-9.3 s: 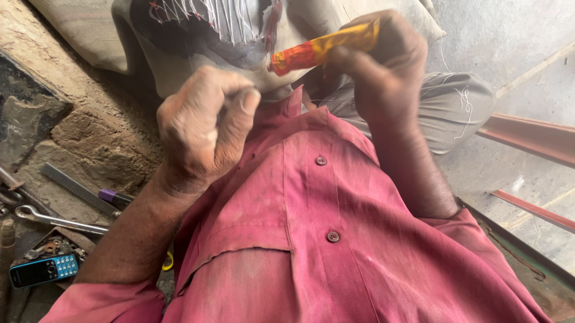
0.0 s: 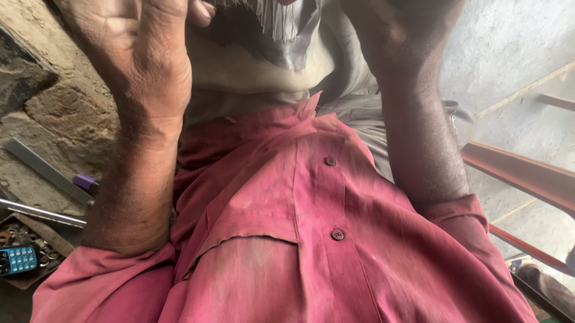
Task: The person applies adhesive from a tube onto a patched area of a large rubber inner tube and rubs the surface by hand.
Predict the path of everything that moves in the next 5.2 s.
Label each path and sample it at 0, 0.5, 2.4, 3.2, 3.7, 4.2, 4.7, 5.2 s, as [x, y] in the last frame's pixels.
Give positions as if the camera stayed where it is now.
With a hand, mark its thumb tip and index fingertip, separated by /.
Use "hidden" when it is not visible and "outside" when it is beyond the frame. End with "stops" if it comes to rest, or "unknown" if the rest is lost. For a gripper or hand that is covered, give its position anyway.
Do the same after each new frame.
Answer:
left hand: outside outside/[209, 14] unknown
right hand: outside [373, 23]/[361, 31] [302, 43]/outside [303, 35]/outside [311, 68]/outside [298, 80]/[312, 10] [291, 87]/[293, 17] [301, 113]/[300, 45]

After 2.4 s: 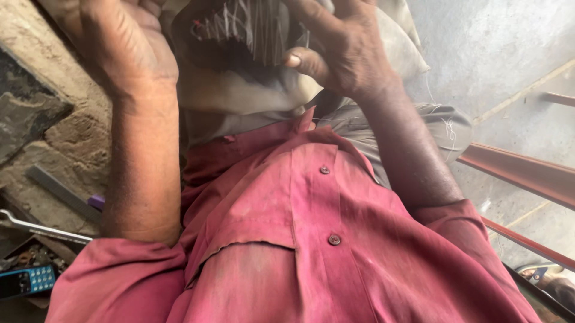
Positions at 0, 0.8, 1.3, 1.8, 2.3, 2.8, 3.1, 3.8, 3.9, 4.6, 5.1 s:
red and yellow adhesive tube: hidden hidden hidden hidden hidden hidden hidden [253, 3] [246, 5] [307, 37] [346, 58]
right hand: [286, 62]/outside [286, 55]/outside [299, 84]/[302, 16] [288, 95]/[296, 30] [282, 102]/[278, 38] [293, 126]/[287, 63] [322, 129]/[307, 78] [318, 66]/[325, 22] [308, 70]/[311, 18] [314, 108]/[306, 78] [375, 68]/[356, 42]

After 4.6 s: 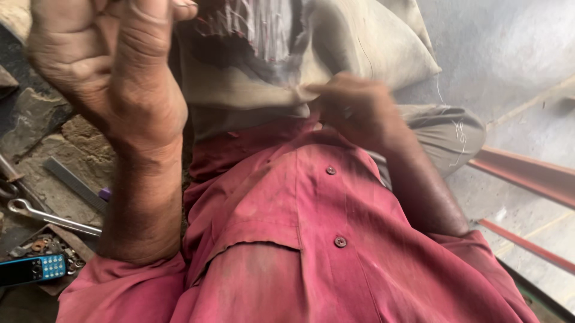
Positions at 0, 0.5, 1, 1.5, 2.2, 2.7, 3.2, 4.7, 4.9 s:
red and yellow adhesive tube: [313, 34] [352, 55] [397, 86] [383, 79] [422, 57] outside outside outside outside
small black tube cap: hidden [274, 71] [339, 102] [321, 101] [353, 68] outside [311, 12] [213, 19] [219, 22]
left hand: outside [302, 84]/[295, 49] [344, 102]/[330, 104] [322, 97]/[313, 112] [198, 60]/[190, 49] [141, 59]/[133, 58] [158, 46]/[148, 27] [220, 33]/[201, 14] [226, 37]/[206, 22]
right hand: [320, 106]/[313, 75] [380, 65]/[363, 40] [415, 90]/[405, 77] [407, 81]/[395, 61] [449, 60]/[440, 53] [456, 16]/[439, 8] outside outside outside

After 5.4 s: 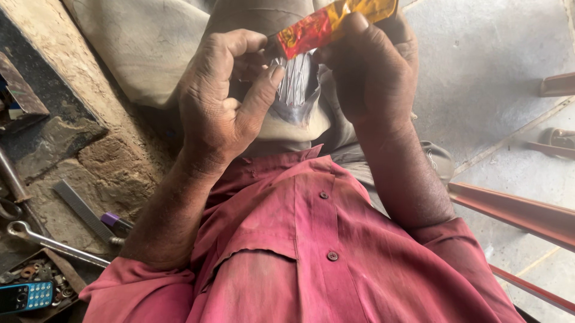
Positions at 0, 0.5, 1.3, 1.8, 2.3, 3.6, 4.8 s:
red and yellow adhesive tube: [334, 21] [328, 22] [357, 32] [370, 48] hidden [260, 23] [327, 32]
small black tube cap: [271, 48] [269, 48] hidden hidden [216, 86] hidden [208, 80]
left hand: [275, 67]/[261, 55] [273, 63]/[256, 43] [190, 97]/[197, 98] [183, 106]/[194, 106] [212, 92]/[213, 88] [201, 91]/[203, 90] [205, 83]/[204, 84]
right hand: [360, 20]/[352, 9] [357, 16]/[353, 10] [373, 30]/[371, 31] [386, 47]/[373, 43] unknown

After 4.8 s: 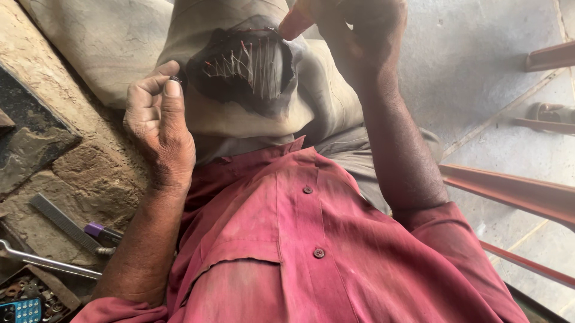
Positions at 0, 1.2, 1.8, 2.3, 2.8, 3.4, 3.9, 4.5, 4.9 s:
red and yellow adhesive tube: [298, 20] [326, 71] [305, 81] [269, 71] [219, 64] [192, 48] [226, 34] [278, 13] [287, 19]
small black tube cap: [174, 79] [173, 73] [175, 74] [175, 75] [171, 79] [164, 81] [164, 81] [221, 54] [238, 60]
left hand: [170, 84]/[172, 84] [171, 78]/[170, 74] [173, 81]/[172, 79] [172, 82]/[171, 79] [169, 85]/[168, 81] [162, 88]/[163, 83] [158, 85]/[162, 82] [208, 62]/[222, 71] [221, 64]/[239, 83]
right hand: [321, 3]/[299, 24] [333, 74]/[338, 64] [308, 83]/[317, 71] [273, 73]/[277, 69] [226, 72]/[224, 56] [202, 39]/[197, 48] unknown

